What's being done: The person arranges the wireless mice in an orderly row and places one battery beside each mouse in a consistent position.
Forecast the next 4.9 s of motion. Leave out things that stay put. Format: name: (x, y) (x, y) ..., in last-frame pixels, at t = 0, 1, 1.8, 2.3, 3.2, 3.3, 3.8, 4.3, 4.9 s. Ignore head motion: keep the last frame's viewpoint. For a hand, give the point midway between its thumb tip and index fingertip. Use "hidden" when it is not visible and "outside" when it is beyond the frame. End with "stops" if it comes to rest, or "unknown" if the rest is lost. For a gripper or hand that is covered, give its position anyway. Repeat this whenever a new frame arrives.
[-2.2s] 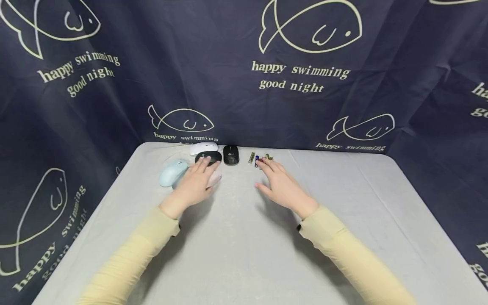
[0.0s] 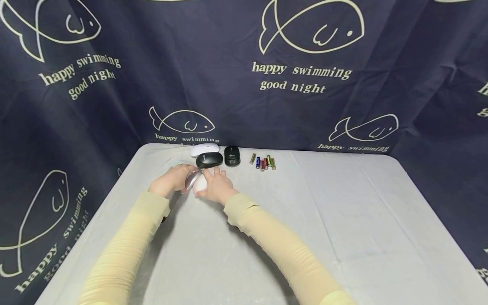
pink wireless mouse: (203, 183) (206, 183) (223, 184) (228, 188) stops
right hand: (203, 182) (207, 184) (223, 186) (229, 191) (229, 193) (229, 193) (229, 192) (229, 169) (229, 154)

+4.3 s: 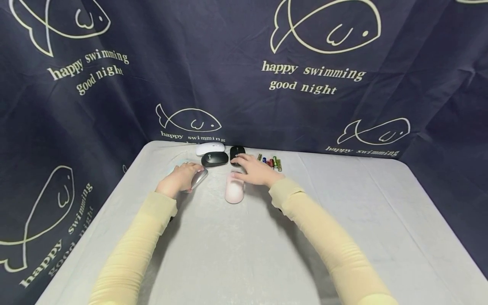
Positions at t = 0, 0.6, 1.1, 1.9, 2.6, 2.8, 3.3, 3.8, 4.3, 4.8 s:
glossy black wireless mouse: (237, 153) (237, 155) (236, 155) (236, 155) (236, 156) (237, 156) (236, 155) (239, 153) (248, 147) (261, 150)
right hand: (235, 169) (236, 155) (235, 152) (234, 158) (236, 156) (238, 156) (239, 156) (241, 153) (251, 148) (264, 150)

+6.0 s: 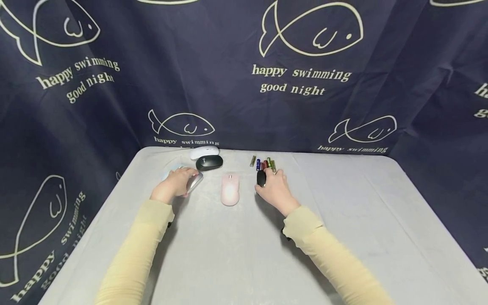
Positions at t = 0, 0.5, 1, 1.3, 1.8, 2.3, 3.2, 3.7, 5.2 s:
right hand: (266, 178) (263, 184) (263, 186) (263, 186) (263, 187) (261, 186) (246, 167) (229, 155) (220, 161)

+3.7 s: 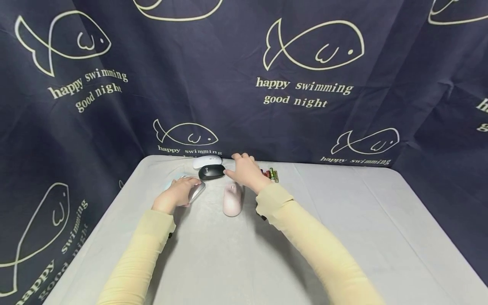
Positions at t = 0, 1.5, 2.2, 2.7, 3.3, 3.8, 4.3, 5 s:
right hand: (232, 164) (223, 170) (231, 170) (219, 170) (215, 174) (215, 174) (215, 175) (219, 171)

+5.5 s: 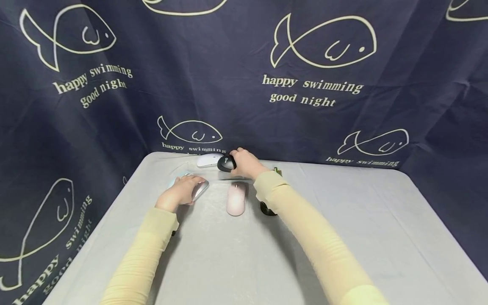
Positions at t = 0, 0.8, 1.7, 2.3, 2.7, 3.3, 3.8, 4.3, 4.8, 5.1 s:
rounded black wireless mouse: (227, 164) (253, 155) (285, 163) (299, 180) (304, 189) (305, 203) (309, 210) stops
right hand: (235, 163) (261, 155) (293, 164) (308, 181) (314, 190) (314, 200) (311, 200) (311, 199) (309, 206) (307, 211)

